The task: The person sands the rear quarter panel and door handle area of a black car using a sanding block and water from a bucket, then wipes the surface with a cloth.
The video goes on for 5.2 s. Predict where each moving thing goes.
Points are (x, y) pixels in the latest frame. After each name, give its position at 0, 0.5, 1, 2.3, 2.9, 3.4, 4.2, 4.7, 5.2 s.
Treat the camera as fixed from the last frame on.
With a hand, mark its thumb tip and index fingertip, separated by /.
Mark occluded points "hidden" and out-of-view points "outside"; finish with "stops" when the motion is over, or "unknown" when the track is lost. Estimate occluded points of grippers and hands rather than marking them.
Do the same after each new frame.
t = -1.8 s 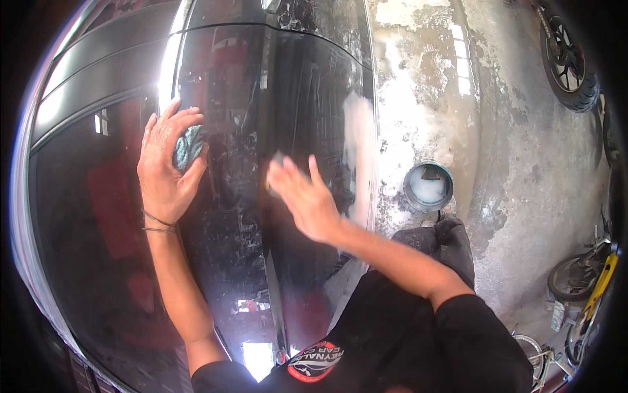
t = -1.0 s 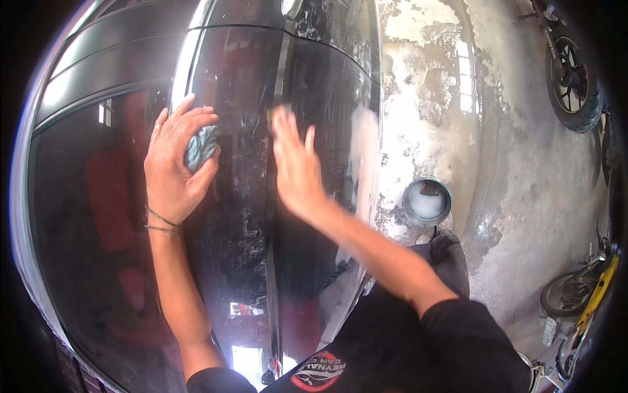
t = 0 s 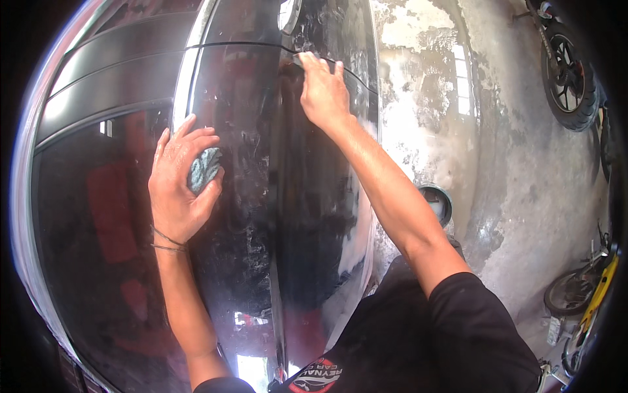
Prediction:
blue-green cloth: (204, 169) (203, 168) (200, 174) (200, 169) (202, 167) (200, 168) (204, 277) (204, 282) (204, 262)
sanding block with gray sandpaper: (305, 60) (283, 52) (280, 119) (319, 64) (331, 64) (315, 74) (277, 150) (269, 204) (295, 184)
left hand: (209, 172)/(214, 142) (209, 172)/(213, 142) (205, 177)/(208, 147) (209, 172)/(214, 143) (210, 172)/(213, 141) (200, 168)/(216, 145) (200, 271)/(212, 261) (208, 283)/(214, 272) (209, 262)/(216, 252)
right hand: (296, 70)/(296, 50) (283, 73)/(283, 52) (279, 135)/(278, 105) (319, 78)/(318, 61) (330, 82)/(328, 65) (318, 102)/(315, 80) (280, 185)/(276, 153) (275, 232)/(270, 202) (303, 212)/(294, 189)

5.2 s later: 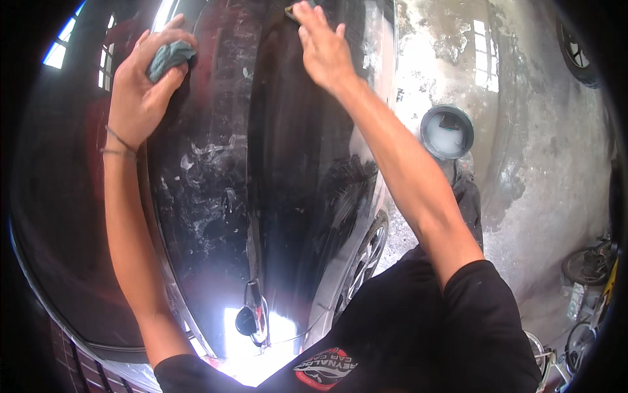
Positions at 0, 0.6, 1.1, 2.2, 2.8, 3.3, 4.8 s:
blue-green cloth: (169, 59) (178, 28) (176, 30) hidden (180, 29) (178, 35) (180, 34)
sanding block with gray sandpaper: (295, 14) (289, 90) (271, 108) (318, 20) outside outside outside
left hand: (175, 63)/(188, 44) (183, 30)/(194, 13) (177, 34)/(195, 13) unknown
right hand: (303, 47)/(294, 24) (304, 107)/(290, 79) (284, 125)/(266, 97) (325, 40)/(323, 17) outside outside outside

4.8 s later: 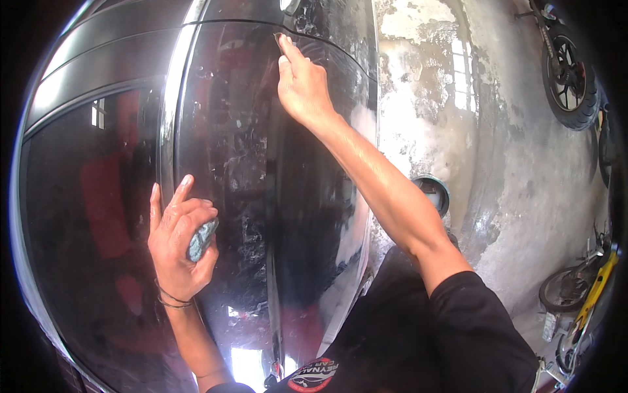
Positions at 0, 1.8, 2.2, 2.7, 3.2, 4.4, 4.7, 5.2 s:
blue-green cloth: (202, 239) (229, 362) (229, 360) (227, 360) hidden (225, 360) stops
sanding block with gray sandpaper: (281, 42) (267, 313) (282, 341) (276, 314) (274, 312) (300, 277) (307, 295) (313, 272)
left hand: (199, 237)/(208, 213) (232, 359)/(232, 358) stops
right hand: (284, 50)/(283, 33) (276, 323)/(269, 314) (285, 340)/(273, 344) (282, 325)/(277, 317) (274, 320)/(273, 308) (307, 290)/(297, 282) (312, 305)/(307, 297) (314, 283)/(314, 268)

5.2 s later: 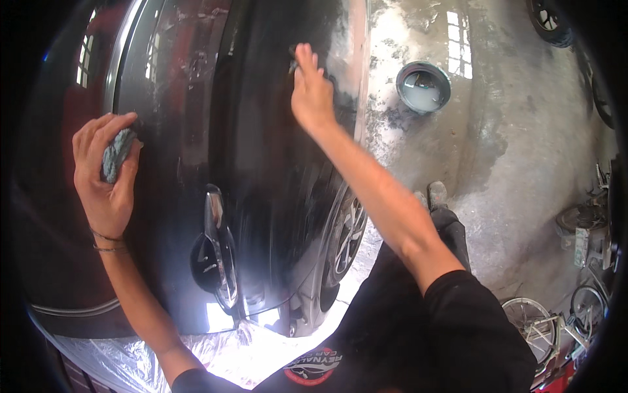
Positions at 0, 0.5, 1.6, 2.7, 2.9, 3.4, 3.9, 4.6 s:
blue-green cloth: (117, 154) (121, 154) (123, 152) (123, 160) (122, 152) (125, 153) (122, 160) (133, 223)
sanding block with gray sandpaper: (297, 63) (347, 125) (275, 83) (235, 146) (240, 42) (239, 54) (243, 138) (250, 133)
left hand: (129, 147)/(130, 118) (130, 147)/(132, 119) (132, 148)/(132, 118) (134, 152)/(133, 122) (131, 149)/(131, 119) (136, 144)/(135, 117) (132, 148)/(131, 128) (147, 201)/(139, 195)
right hand: (296, 85)/(299, 58) (353, 120)/(352, 106) (264, 110)/(269, 75) (230, 172)/(223, 129) (217, 80)/(233, 36) (224, 78)/(243, 41) (234, 153)/(234, 109) (239, 166)/(241, 123)

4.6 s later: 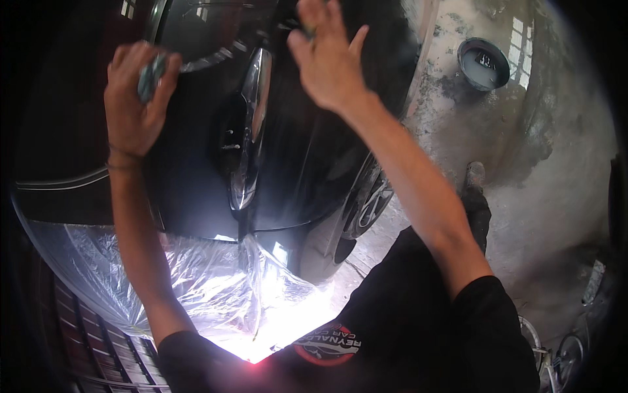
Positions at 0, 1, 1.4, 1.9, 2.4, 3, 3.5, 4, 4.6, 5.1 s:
blue-green cloth: (150, 79) (137, 77) (146, 64) (144, 61) (139, 72) (133, 88) (143, 62) (140, 62) (132, 90) (124, 107)
sanding block with gray sandpaper: (310, 24) (282, 122) (276, 154) (279, 140) (277, 166) (274, 219) (307, 171) (347, 100) (353, 127) (359, 141)
left hand: (175, 55)/(169, 50) (167, 57)/(154, 78) (167, 56)/(160, 49) (164, 60)/(158, 51) (168, 57)/(157, 72) (166, 59)/(156, 72) (165, 55)/(159, 41) (161, 58)/(156, 46) (158, 72)/(154, 68) (143, 88)/(141, 84)
right hand: (289, 54)/(301, 14) (286, 149)/(263, 123) (284, 174)/(263, 147) (285, 165)/(264, 144) (276, 194)/(261, 169) (275, 234)/(258, 212) (304, 192)/(299, 161) (325, 132)/(336, 98) (347, 122)/(363, 95) (353, 135)/(365, 113)

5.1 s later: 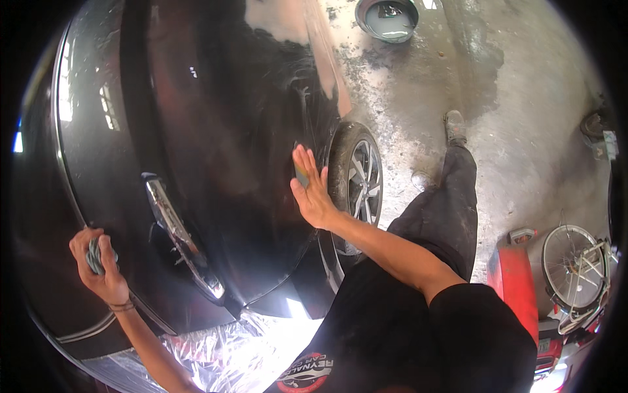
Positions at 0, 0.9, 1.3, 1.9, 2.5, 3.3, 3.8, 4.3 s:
blue-green cloth: (97, 255) (102, 265) (107, 263) (108, 257) (486, 130) (209, 45) (98, 72) (88, 249)
sanding block with gray sandpaper: (301, 171) (303, 143) (280, 129) (303, 67) (399, 98) (278, 58) (208, 142) (176, 129)
left hand: (101, 236)/(99, 233) (107, 247)/(102, 242) (113, 245)/(106, 242) (112, 244)/(106, 237) (443, 141)/(407, 111) (279, 50)/(282, 78) (209, 114)/(209, 160) (176, 125)/(193, 160)
right hand: (291, 170)/(296, 141) (294, 141)/(305, 121) (268, 127)/(281, 107) (288, 53)/(297, 67) (356, 99)/(361, 103) (247, 63)/(297, 85) (97, 107)/(120, 112) (112, 245)/(111, 240)

